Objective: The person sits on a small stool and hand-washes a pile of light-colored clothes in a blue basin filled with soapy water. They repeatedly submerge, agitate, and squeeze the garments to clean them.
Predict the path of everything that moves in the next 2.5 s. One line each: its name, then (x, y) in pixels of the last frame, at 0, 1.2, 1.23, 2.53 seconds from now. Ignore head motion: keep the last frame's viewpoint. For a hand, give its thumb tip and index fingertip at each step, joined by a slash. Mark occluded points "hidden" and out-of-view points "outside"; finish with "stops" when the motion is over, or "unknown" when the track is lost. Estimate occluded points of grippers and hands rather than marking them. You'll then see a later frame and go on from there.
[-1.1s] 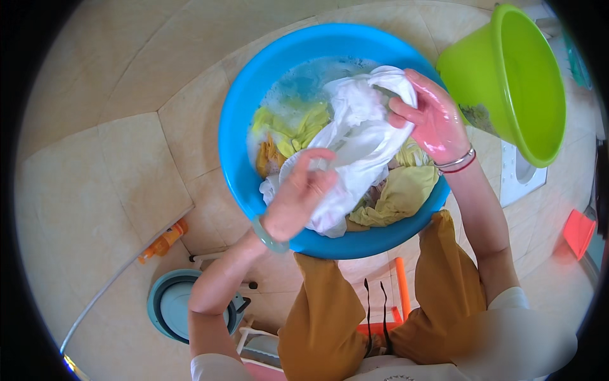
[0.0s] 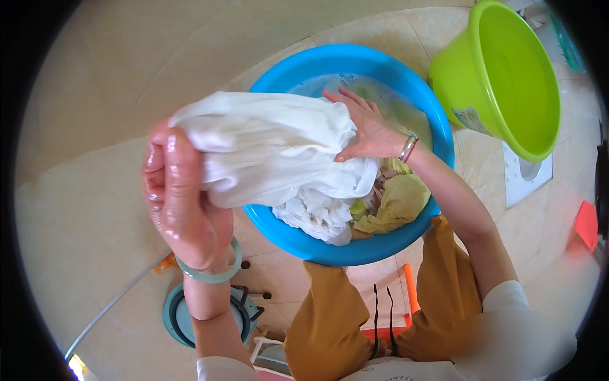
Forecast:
white garment: (271, 148) (336, 151) (334, 151) (296, 125)
left hand: (173, 145)/(191, 117) (319, 131)/(318, 111) (318, 131)/(316, 112) (298, 130)/(306, 124)
right hand: (341, 155)/(330, 93) (333, 117)/(330, 111) (331, 117)/(329, 111) (288, 153)/(287, 151)

